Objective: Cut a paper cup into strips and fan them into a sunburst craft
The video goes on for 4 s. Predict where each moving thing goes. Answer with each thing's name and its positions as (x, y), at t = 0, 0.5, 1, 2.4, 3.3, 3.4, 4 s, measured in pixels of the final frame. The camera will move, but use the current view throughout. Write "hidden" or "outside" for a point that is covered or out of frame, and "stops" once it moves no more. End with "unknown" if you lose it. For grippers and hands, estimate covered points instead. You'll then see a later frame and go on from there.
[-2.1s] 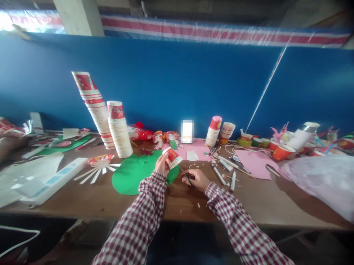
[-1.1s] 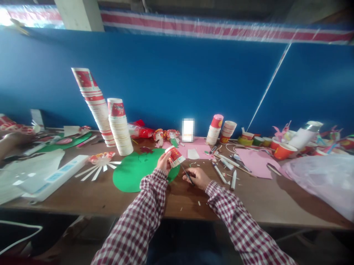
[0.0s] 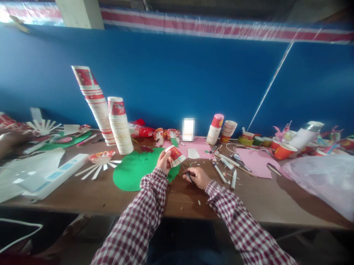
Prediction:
red and white paper cup: (175, 155) (175, 156) (176, 157) (178, 159) stops

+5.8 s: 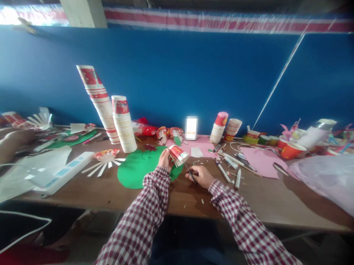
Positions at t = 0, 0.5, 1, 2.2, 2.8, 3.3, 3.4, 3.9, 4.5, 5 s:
red and white paper cup: (178, 155) (180, 155) (175, 154) (172, 150) (173, 150) (173, 150) (172, 150) (172, 150) (175, 152) (178, 153)

